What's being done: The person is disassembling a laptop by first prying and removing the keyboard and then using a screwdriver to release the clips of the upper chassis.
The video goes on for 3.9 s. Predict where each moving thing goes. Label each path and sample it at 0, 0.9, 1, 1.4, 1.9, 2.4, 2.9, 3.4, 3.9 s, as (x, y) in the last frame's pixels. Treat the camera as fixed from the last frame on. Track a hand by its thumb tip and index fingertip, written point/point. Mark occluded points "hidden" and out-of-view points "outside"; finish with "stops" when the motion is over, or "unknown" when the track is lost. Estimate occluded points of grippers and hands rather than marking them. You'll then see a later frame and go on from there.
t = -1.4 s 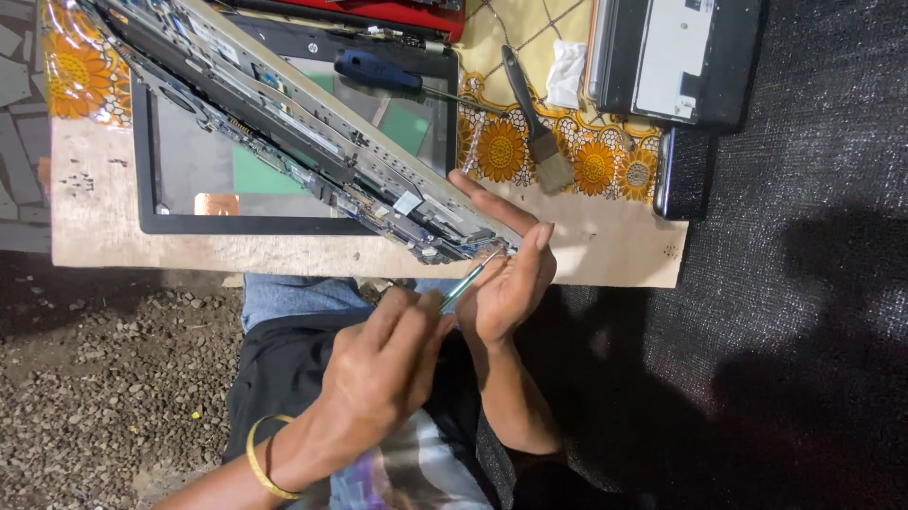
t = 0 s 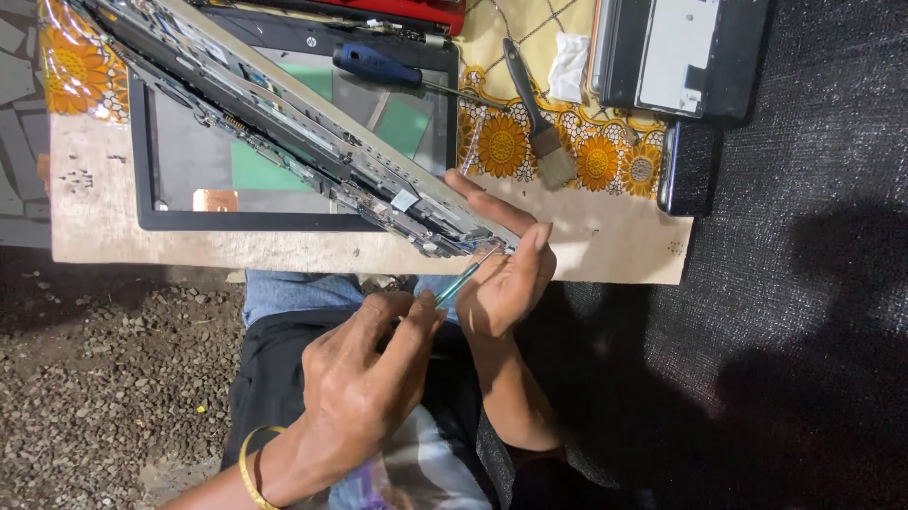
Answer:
small teal precision screwdriver: (458, 283) (466, 294) (463, 302) (454, 276) (456, 287) (464, 299) (453, 280) (460, 284) (463, 291)
left hand: (431, 313)/(428, 297) (443, 323)/(457, 351) (440, 332)/(443, 349) (443, 303)/(424, 288) (442, 319)/(444, 298) (445, 333)/(436, 312) (404, 296)/(420, 290) (432, 314)/(432, 294) (448, 327)/(450, 313)

